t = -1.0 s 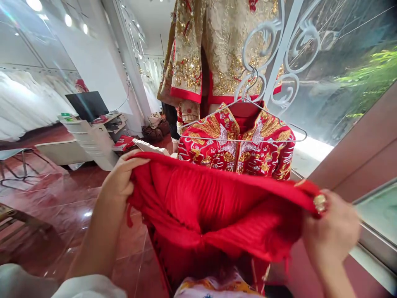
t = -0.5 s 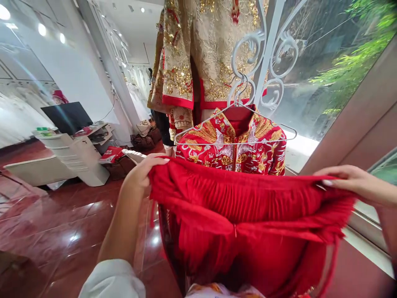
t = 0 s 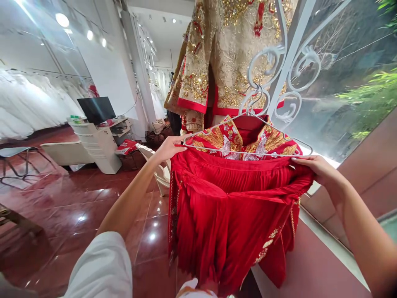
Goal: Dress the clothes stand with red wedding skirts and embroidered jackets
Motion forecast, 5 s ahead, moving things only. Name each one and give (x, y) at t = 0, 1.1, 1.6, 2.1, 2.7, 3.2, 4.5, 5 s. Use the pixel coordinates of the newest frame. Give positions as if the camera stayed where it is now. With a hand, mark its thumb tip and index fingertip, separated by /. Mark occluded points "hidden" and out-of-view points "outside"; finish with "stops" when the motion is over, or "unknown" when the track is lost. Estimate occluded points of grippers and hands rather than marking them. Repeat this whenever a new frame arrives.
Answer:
red pleated skirt with gold embroidery: (233, 215) (227, 203) (229, 201) (235, 209) (232, 210) (225, 204) (226, 201) (220, 196)
white wire hanger: (248, 134) (248, 134) (248, 134) (257, 137) (252, 138) (251, 136) (248, 131) (246, 131)
left hand: (188, 150)/(191, 138) (180, 123)/(179, 119) (203, 98)/(204, 93) (236, 144)/(228, 141) (270, 167)/(263, 167) (267, 167)/(262, 168) (194, 147)/(192, 154) (183, 88)/(181, 96)
right hand: (290, 160)/(289, 161) (284, 146)/(280, 143) unknown

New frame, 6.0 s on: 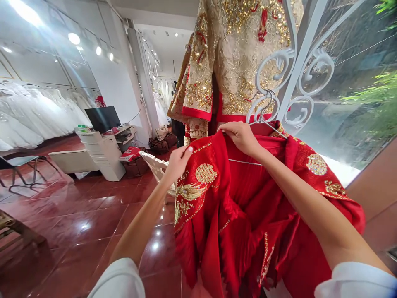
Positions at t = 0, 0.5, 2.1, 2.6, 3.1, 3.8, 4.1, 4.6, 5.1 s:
red pleated skirt with gold embroidery: (245, 219) (248, 224) hidden hidden (240, 219) (244, 223) (253, 222) (253, 223) (251, 219)
left hand: (192, 147)/(190, 156) (202, 137)/(201, 139) unknown

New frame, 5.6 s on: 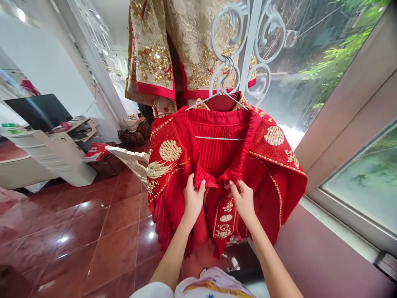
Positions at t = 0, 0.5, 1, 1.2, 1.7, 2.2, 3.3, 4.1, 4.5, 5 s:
left hand: (203, 182)/(197, 175) (219, 200)/(214, 194) (218, 212)/(219, 210) (217, 213)/(219, 209) (212, 209)/(216, 208) (209, 203)/(210, 206) (224, 202)/(223, 209) (218, 188)/(209, 189) (198, 197)/(194, 191) (182, 198)/(177, 195)
right hand: (231, 183)/(228, 188) (226, 214)/(226, 215) (219, 208)/(219, 209) (219, 209)/(217, 212) (217, 195)/(216, 201) (216, 180)/(213, 187) (217, 193)/(218, 196) (217, 198)/(219, 203) (216, 196)/(218, 201) (223, 196)/(219, 193)

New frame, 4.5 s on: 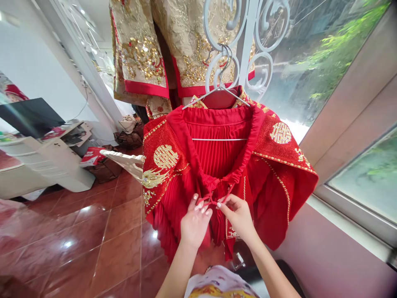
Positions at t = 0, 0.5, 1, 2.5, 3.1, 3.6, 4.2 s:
red pleated skirt with gold embroidery: (222, 180) (222, 183) hidden (223, 189) (223, 190) (224, 199) (222, 192)
left hand: (199, 206)/(195, 198) (182, 209)/(176, 205) unknown
right hand: (218, 203)/(221, 208) (227, 202)/(222, 199) unknown

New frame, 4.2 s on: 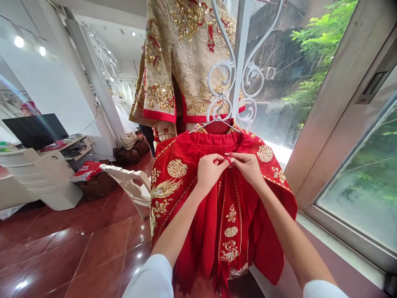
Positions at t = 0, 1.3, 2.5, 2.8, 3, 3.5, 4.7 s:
left hand: (228, 158)/(225, 160) (213, 159)/(213, 164) (218, 159)/(212, 157) (201, 157)/(205, 151) (192, 153)/(195, 147) (189, 135)/(189, 136) (180, 157)/(175, 147)
right hand: (228, 158)/(224, 157) (238, 157)/(239, 161) (256, 153)/(259, 159) (252, 152)/(249, 143) (243, 154)/(238, 143) (255, 130)/(254, 137) unknown

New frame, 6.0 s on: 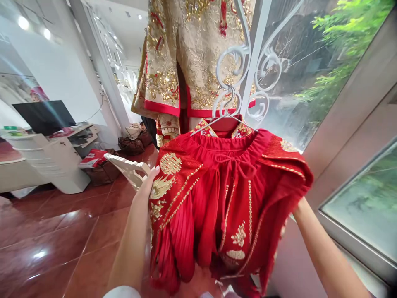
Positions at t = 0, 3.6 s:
red pleated skirt with gold embroidery: (223, 207) (262, 200)
left hand: (159, 167)/(165, 167) outside

